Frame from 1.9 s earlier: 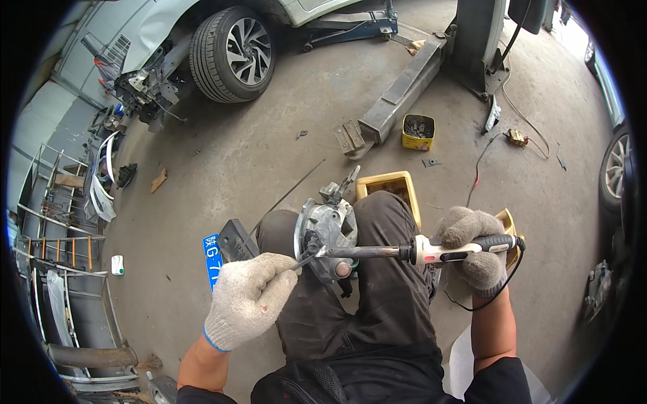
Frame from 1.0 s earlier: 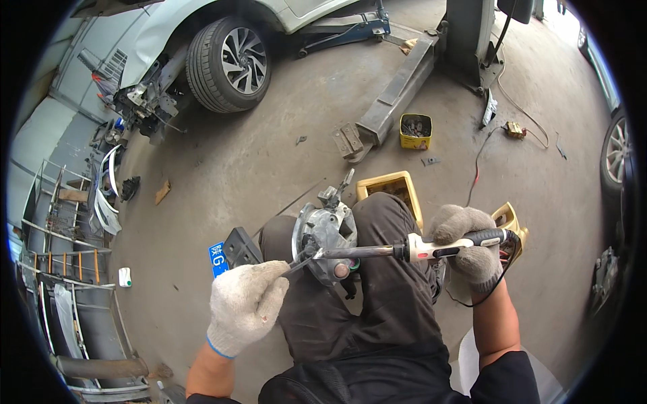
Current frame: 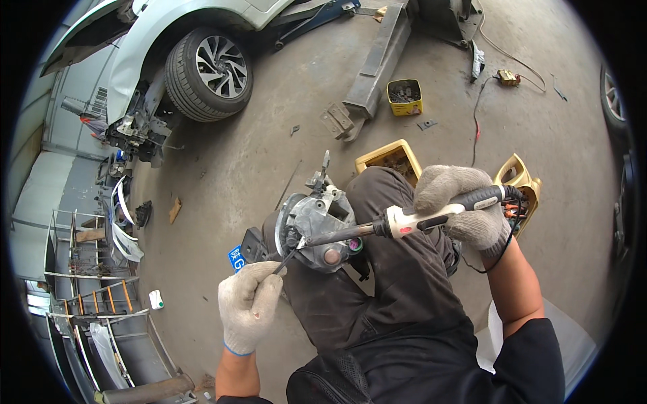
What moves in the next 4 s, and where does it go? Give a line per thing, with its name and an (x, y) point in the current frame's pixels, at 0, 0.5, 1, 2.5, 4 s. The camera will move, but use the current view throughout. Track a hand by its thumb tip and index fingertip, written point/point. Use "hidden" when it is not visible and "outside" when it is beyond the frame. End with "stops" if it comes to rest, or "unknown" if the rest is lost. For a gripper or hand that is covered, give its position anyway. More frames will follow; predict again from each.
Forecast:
long thin black plastic welding rod: (273, 214) (255, 222) (265, 222) (199, 218) (192, 217)

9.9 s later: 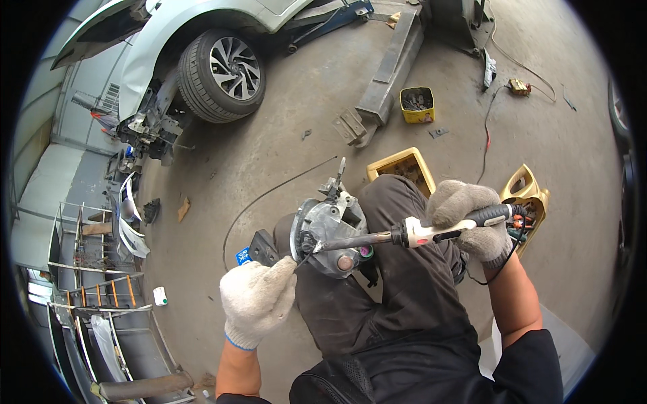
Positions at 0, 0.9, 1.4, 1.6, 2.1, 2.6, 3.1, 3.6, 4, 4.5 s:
white and black soldering iron: (416, 232) (424, 230) (424, 232) (424, 231) (421, 231) (421, 232) (420, 232) (425, 229) (417, 219) (412, 212)
long thin black plastic welding rod: (229, 228) (216, 240) (187, 224) (176, 216) (158, 198) (157, 198) (158, 198) (157, 198) (158, 200) (179, 202)
right hand: (461, 246)/(442, 223) (468, 243)/(452, 221) (470, 246)/(453, 220) (471, 245)/(453, 221) (469, 240)/(450, 215) (465, 242)/(448, 216) (465, 241)/(447, 216) (475, 235)/(451, 212) (468, 214)/(445, 199) (460, 204)/(436, 193)

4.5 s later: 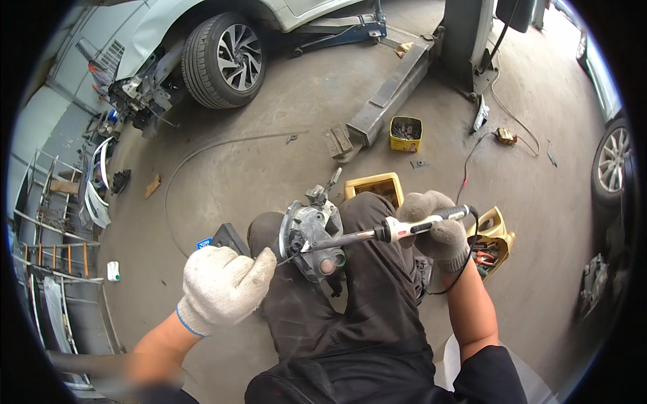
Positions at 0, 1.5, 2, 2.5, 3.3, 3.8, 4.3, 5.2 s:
white and black soldering iron: (394, 229) (389, 230) (390, 233) (396, 220) (397, 268) (388, 285) (390, 285) (391, 273)
long thin black plastic welding rod: (171, 176) (183, 151) (180, 151) (227, 182) (262, 221) (239, 220) (239, 223) (245, 227)
left hand: (254, 273)/(270, 256) (256, 269)/(272, 251) (254, 271)/(270, 255) (252, 280)/(258, 262) (227, 268)/(229, 252) (247, 257)/(248, 247) (250, 257)/(252, 247) (252, 258)/(255, 249)
right hand: (440, 228)/(418, 216) (434, 227)/(416, 218) (434, 232)/(417, 222) (443, 214)/(422, 204) (440, 287)/(415, 254) (436, 306)/(412, 268) (438, 303)/(413, 271) (443, 287)/(419, 256)

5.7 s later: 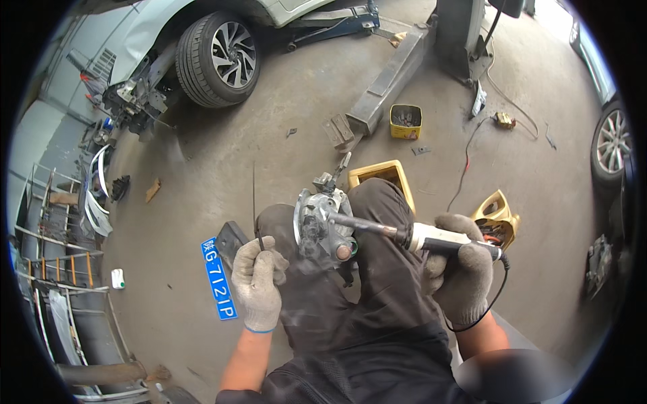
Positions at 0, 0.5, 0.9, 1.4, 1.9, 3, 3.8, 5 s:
white and black soldering iron: (419, 237) (490, 236) (466, 287) (437, 289) (436, 284) (426, 291) (427, 298) (423, 293)
long thin black plastic welding rod: (255, 217) (231, 246) (217, 243) (228, 241) (225, 236) (237, 248) (230, 251) (228, 249)
left hand: (266, 255)/(269, 243) (290, 276)/(295, 257) (325, 273)/(332, 264) (335, 273)/(341, 268) (336, 269)/(346, 262) (341, 272)/(340, 266) (338, 271)/(342, 268) (344, 267)/(352, 266)
right hand: (465, 246)/(436, 220) (500, 245)/(498, 252) (475, 328)/(495, 280) (448, 337)/(469, 297) (450, 342)/(462, 294) (428, 346)/(449, 308) (425, 354)/(445, 316) (429, 335)/(444, 310)

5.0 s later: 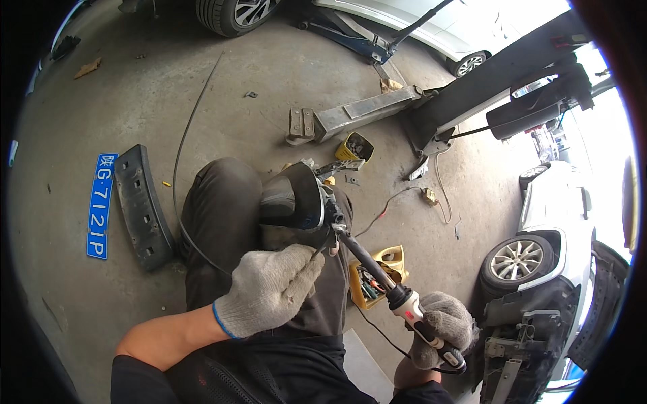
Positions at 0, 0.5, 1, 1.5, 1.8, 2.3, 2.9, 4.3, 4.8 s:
long thin black plastic welding rod: (174, 182) (168, 168) (167, 166) (189, 193) (184, 187) (190, 189) (179, 182) (174, 177) (176, 177)
right hand: (409, 337)/(422, 318) (406, 351)/(420, 317) (404, 357)/(419, 316) (401, 349)/(415, 323) (406, 354)/(421, 321) (396, 353)/(414, 326) (395, 353)/(412, 327) (392, 357)/(410, 328) (391, 347)/(406, 331)

